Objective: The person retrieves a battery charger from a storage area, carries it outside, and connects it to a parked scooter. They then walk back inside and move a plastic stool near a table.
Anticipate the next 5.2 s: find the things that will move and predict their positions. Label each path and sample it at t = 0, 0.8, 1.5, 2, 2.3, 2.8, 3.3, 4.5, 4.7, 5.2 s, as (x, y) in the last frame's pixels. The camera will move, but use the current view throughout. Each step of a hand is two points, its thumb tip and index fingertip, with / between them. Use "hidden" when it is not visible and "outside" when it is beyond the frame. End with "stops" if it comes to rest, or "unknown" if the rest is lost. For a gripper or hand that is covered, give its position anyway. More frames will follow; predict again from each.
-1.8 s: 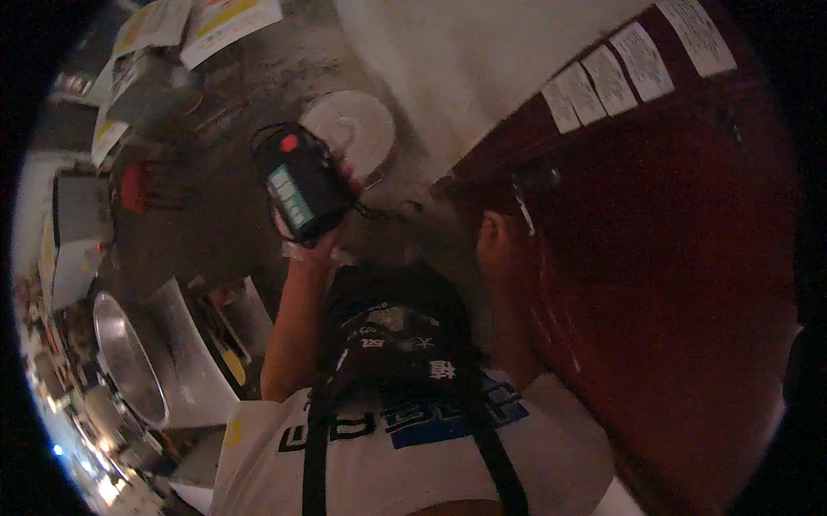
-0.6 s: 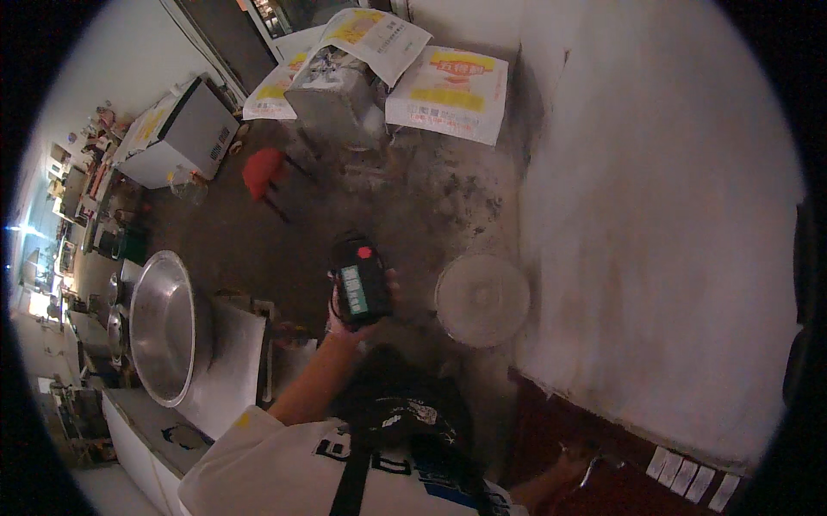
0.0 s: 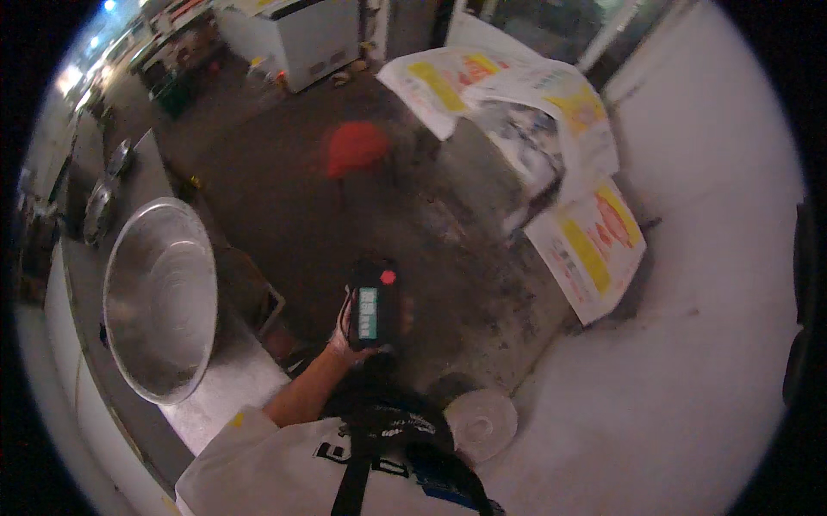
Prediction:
black battery charger with cords: (375, 304) (238, 119) (173, 73) (141, 65) (128, 70) (113, 83) (104, 78) (114, 55) (112, 53) (115, 47)
left hand: (355, 286)/(394, 288) (207, 126)/(237, 108) (147, 87)/(164, 73) (121, 96)/(122, 96) (114, 104)/(113, 107) (107, 108)/(107, 118) (103, 78)/(105, 79) (113, 55)/(114, 55) stops
right hand: (460, 442)/(455, 446) (265, 111)/(266, 125) (183, 64)/(188, 65) (148, 58)/(151, 60) (134, 64)/(135, 65) (114, 74)/(115, 76) (108, 72)/(110, 74) (117, 51)/(119, 52) (116, 49)/(117, 51) (118, 43)/(119, 44)

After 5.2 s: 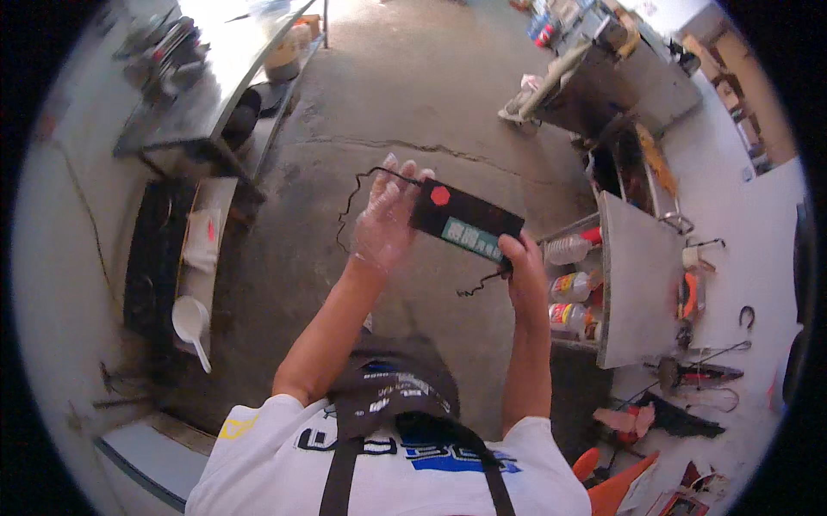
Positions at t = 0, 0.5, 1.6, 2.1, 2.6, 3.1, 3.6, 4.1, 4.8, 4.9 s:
black battery charger with cords: (468, 222) (466, 61) outside outside outside outside outside outside outside outside
left hand: (392, 192)/(397, 166) (416, 34)/(417, 34) outside outside outside outside outside outside outside outside
right hand: (508, 244)/(501, 239) (491, 66)/(485, 73) outside outside outside outside outside outside outside outside

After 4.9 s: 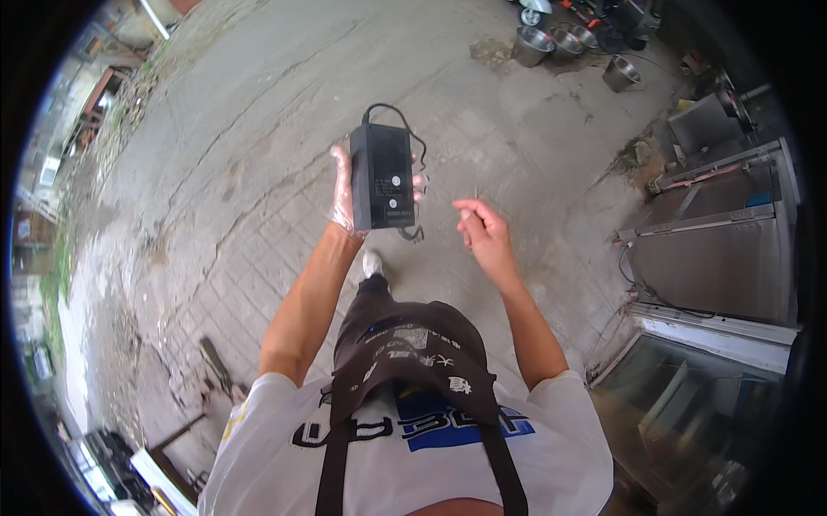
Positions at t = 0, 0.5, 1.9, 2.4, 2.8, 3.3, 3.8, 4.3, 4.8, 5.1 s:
black battery charger with cords: (382, 177) (379, 66) outside outside outside outside outside outside outside outside
left hand: (335, 154)/(407, 152) (359, 47)/(373, 55) outside outside outside outside outside outside outside outside
right hand: (465, 220)/(459, 211) (385, 90)/(394, 90) outside outside outside outside outside outside outside outside

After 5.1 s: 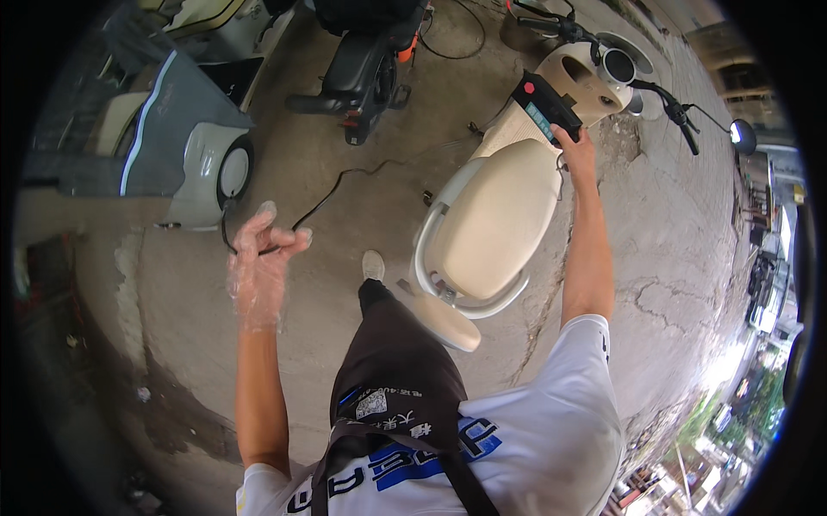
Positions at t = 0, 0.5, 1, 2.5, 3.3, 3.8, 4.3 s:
black battery charger with cords: (547, 108) (566, 68) (530, 56) (550, 146) (600, 178) (571, 151) (543, 136)
left hand: (245, 240)/(273, 215) (270, 92)/(292, 89) (312, 27)/(329, 36) (429, 119)/(431, 132) (449, 136)/(452, 145) (478, 136)/(472, 136) (512, 157)/(495, 148)
right hand: (553, 129)/(562, 130) (590, 127)/(604, 140) (554, 117)/(569, 124) (552, 169)/(569, 169) (598, 182)/(597, 187) (564, 153)/(561, 162) (530, 136)/(524, 144)

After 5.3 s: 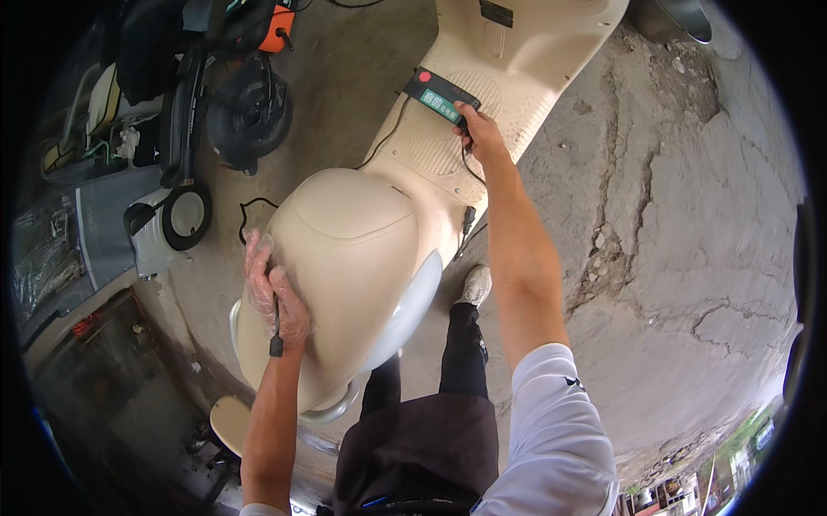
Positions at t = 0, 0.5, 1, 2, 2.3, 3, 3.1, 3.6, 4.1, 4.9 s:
black battery charger with cords: (442, 97) (431, 95) (429, 81) (452, 97) (441, 108) (440, 130) (430, 130) (308, 161) (278, 145) (323, 78)
left hand: (276, 270)/(267, 243) (268, 267)/(263, 243) (245, 249)/(245, 226) (267, 234)/(266, 216) (276, 227)/(277, 208) (210, 252)/(219, 234) (212, 263)/(219, 249) (204, 279)/(211, 270) (199, 257)/(208, 253) (181, 208)/(189, 207)
right hand: (457, 104)/(459, 115) (462, 97)/(461, 112) (458, 84)/(460, 100) (490, 229)/(490, 233) (499, 242)/(498, 251) (461, 226)/(464, 219) (453, 219)/(455, 212) (506, 162)/(516, 141) (480, 201)/(496, 178) (488, 242)/(512, 235)

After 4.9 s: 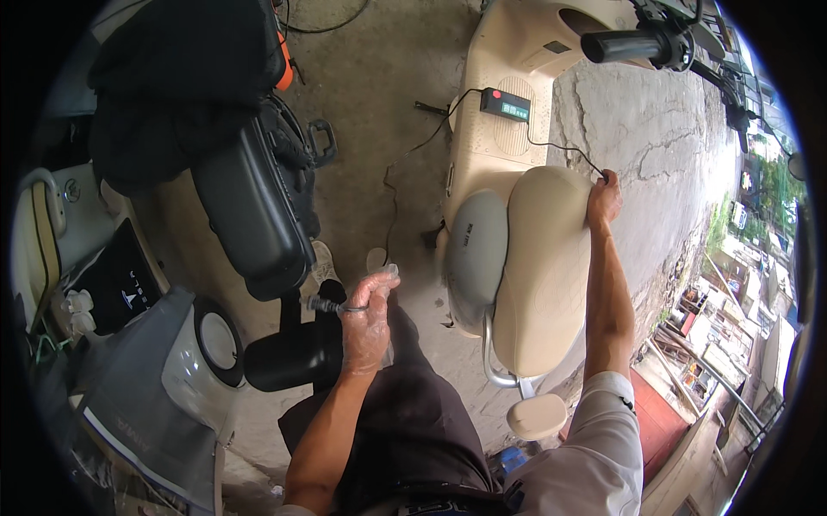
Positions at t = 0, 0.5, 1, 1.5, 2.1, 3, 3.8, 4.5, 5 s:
black battery charger with cords: (505, 104) (498, 100) (497, 92) (500, 83) (499, 83) (489, 86) (505, 107) stops
left hand: (382, 287)/(391, 279) (337, 269)/(345, 260) (286, 204)/(295, 196) (281, 203)/(288, 197) (296, 193)/(303, 185) (470, 136)/(470, 135) (402, 184)/(406, 188) (407, 188)/(413, 193) (407, 187)/(413, 192)
right hand: (602, 180)/(605, 173) (605, 182)/(607, 177) (606, 186)/(607, 179) (606, 192)/(606, 185) (604, 161)/(602, 158) (491, 127)/(485, 121) (516, 160)/(521, 162) (545, 150)/(536, 151) (551, 149)/(545, 148)

